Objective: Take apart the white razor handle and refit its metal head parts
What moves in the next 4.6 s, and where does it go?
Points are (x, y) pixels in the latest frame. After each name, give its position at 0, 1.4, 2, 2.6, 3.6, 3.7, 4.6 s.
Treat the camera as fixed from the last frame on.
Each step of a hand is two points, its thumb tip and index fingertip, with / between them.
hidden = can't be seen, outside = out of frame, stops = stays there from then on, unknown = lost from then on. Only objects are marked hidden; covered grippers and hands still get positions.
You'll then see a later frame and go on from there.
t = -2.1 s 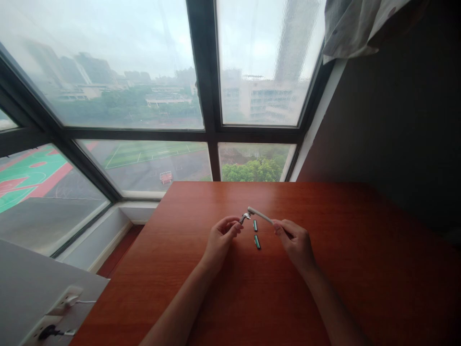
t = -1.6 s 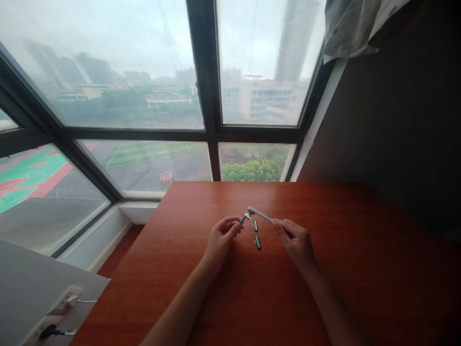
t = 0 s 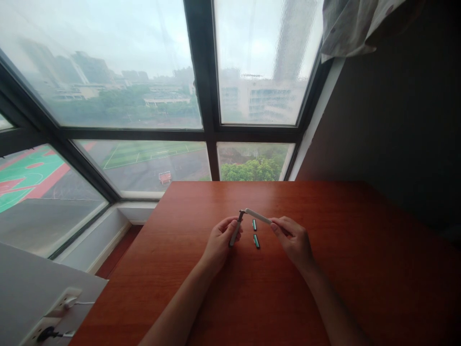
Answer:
right hand: (273, 227)/(268, 224) (272, 226)/(267, 224) (273, 225)/(267, 225) (273, 225)/(267, 228) (270, 226)/(267, 237) (271, 226)/(267, 237) (273, 225)/(266, 225)

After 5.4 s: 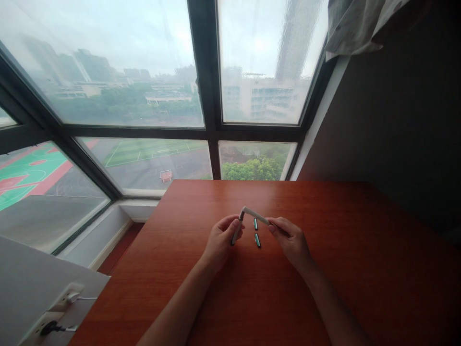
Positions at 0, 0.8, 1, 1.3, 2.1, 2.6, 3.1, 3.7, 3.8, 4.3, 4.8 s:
white toothbrush: (269, 223) (270, 221) (270, 222) (270, 222) (269, 223) (270, 222) (270, 223) (278, 223) (282, 221) (301, 226) (300, 226)
right hand: (270, 228)/(265, 222) (272, 225)/(267, 221) (272, 226)/(266, 222) (272, 226)/(267, 221) (272, 227)/(267, 222) (272, 226)/(267, 223) (272, 226)/(266, 222) (282, 219)/(280, 230) (284, 219)/(280, 226) (301, 228)/(299, 229) (300, 228)/(298, 222)

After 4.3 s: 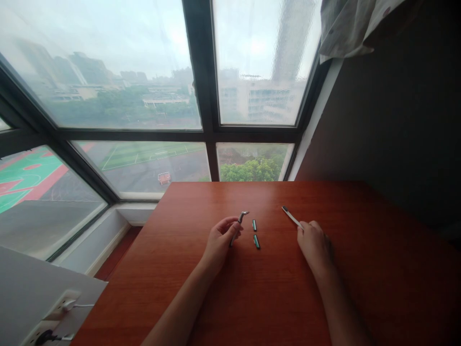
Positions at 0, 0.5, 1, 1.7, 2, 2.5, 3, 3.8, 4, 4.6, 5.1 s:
razor handle with metal neck: (238, 227) (238, 227) (238, 227) (238, 227) (238, 227) (238, 226) (238, 227) (246, 230) (251, 234) stops
green and black razor cartridge: (256, 242) (256, 242) (256, 242) (256, 241) (256, 242) (257, 243) (257, 243) (268, 225) (268, 227) stops
left hand: (240, 224)/(240, 221) (240, 224)/(240, 221) (241, 225)/(242, 221) (240, 225)/(241, 221) (241, 225)/(241, 221) (240, 224)/(240, 220) (240, 224)/(240, 221) (249, 233)/(254, 228) (253, 236)/(258, 231) (257, 240)/(261, 235) (256, 240)/(260, 236)
right hand: (300, 228)/(298, 229) (299, 228)/(297, 222) (299, 228)/(300, 232) (262, 245)/(256, 237) (261, 248)/(254, 237) (262, 251)/(257, 239) (261, 251)/(255, 239) (271, 230)/(266, 220) (272, 231)/(265, 221) (271, 232)/(264, 221) (267, 234)/(263, 222)

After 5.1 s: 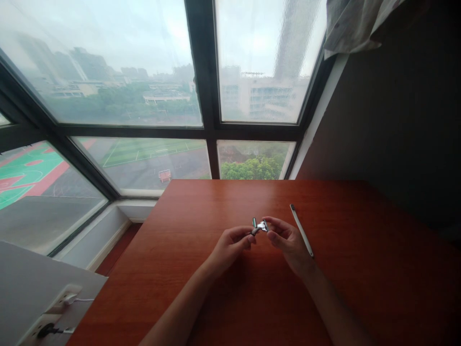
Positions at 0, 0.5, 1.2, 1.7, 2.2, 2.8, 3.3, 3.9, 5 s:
left hand: (255, 238)/(260, 234) (254, 238)/(260, 232) (256, 240)/(260, 237) (256, 241)/(260, 242) (256, 241)/(257, 247) (256, 238)/(257, 245) (255, 238)/(259, 239) (255, 237)/(260, 230) (254, 236)/(259, 229)

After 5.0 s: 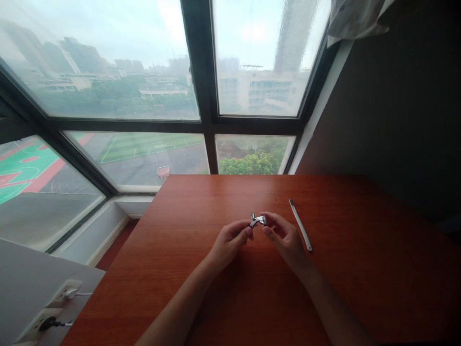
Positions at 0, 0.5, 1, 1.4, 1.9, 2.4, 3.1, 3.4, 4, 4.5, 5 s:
razor handle with metal neck: hidden hidden (246, 229) (254, 229) (291, 214) (291, 218) stops
green and black razor cartridge: (264, 220) (263, 219) (245, 208) (246, 213) (282, 197) (282, 204) stops
green and black razor cartridge: (253, 216) (253, 216) (253, 216) (253, 216) (253, 216) (253, 216) (253, 216) (253, 216) (254, 219) (305, 227) (316, 243)
right hand: (264, 228)/(261, 216) (264, 228)/(262, 214) (257, 229)/(256, 231) (254, 232)/(251, 229) (288, 215)/(289, 216) (291, 219)/(291, 220) (291, 220)/(291, 217) (274, 220)/(273, 212) (254, 227)/(255, 225) (305, 232)/(301, 225) (322, 243)/(311, 230)

